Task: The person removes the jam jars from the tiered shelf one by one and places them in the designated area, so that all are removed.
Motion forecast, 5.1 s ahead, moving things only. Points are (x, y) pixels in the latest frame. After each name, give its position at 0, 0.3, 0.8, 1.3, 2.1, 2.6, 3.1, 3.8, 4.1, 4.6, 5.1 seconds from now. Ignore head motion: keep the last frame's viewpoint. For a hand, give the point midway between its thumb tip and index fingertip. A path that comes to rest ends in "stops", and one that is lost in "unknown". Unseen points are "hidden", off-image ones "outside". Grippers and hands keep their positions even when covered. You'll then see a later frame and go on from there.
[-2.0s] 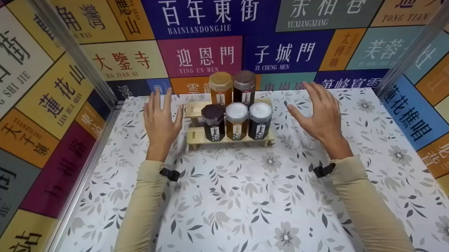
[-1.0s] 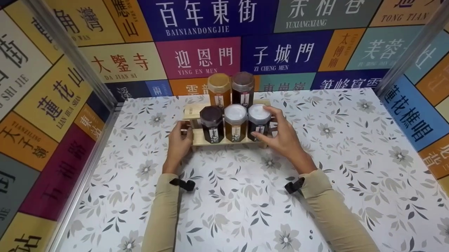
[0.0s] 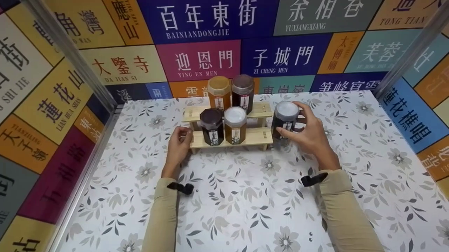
dark jam jar with white top: (284, 120) (286, 125) (282, 115) (281, 111) stops
amber jam jar with white top: (235, 125) (235, 125) (235, 125) (235, 125) (234, 125) (237, 126) (252, 132) (294, 127) (300, 124) (300, 112) (300, 112)
right hand: (289, 114) (292, 119) (287, 112) (286, 108) (245, 118) (241, 122) (259, 129) (303, 120) (309, 116) (307, 105) (307, 105)

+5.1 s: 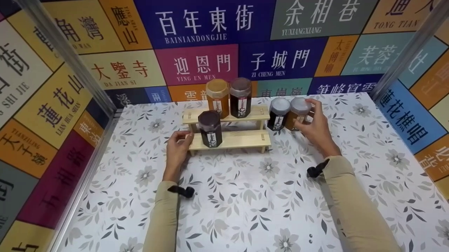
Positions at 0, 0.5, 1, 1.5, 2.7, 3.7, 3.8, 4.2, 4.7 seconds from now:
dark purple jam jar: (210, 129) (210, 129) (210, 129) (211, 128) (261, 131) (316, 132) (320, 130) (322, 120) (320, 114)
right hand: (304, 107) (302, 104) (251, 122) (218, 128) (266, 131) (320, 131) (324, 130) (326, 121) (322, 117)

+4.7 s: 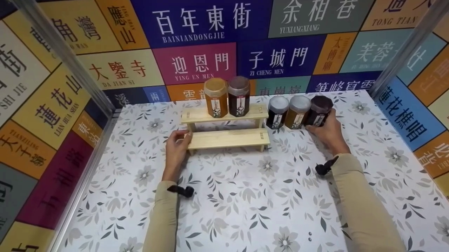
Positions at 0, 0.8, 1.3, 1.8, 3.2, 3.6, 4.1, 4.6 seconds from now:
reddish-brown jam jar: (239, 96) (239, 96) (239, 96) (239, 96) (281, 108) (298, 120) (293, 129) (291, 127)
right hand: (321, 114) (323, 106) (292, 89) (246, 95) (283, 109) (300, 121) (298, 128) (296, 126)

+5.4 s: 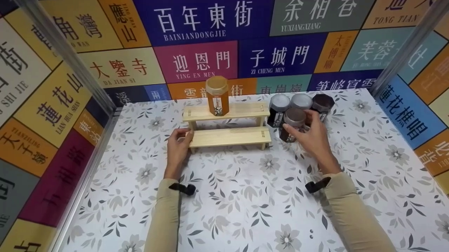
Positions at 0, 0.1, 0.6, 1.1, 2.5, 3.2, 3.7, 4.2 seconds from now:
orange jam jar: (217, 96) (217, 96) (217, 96) (217, 96) (239, 112) (298, 110) (330, 113) (316, 129)
right hand: (298, 115) (298, 110) (259, 106) (233, 102) (242, 114) (299, 113) (330, 114) (319, 127)

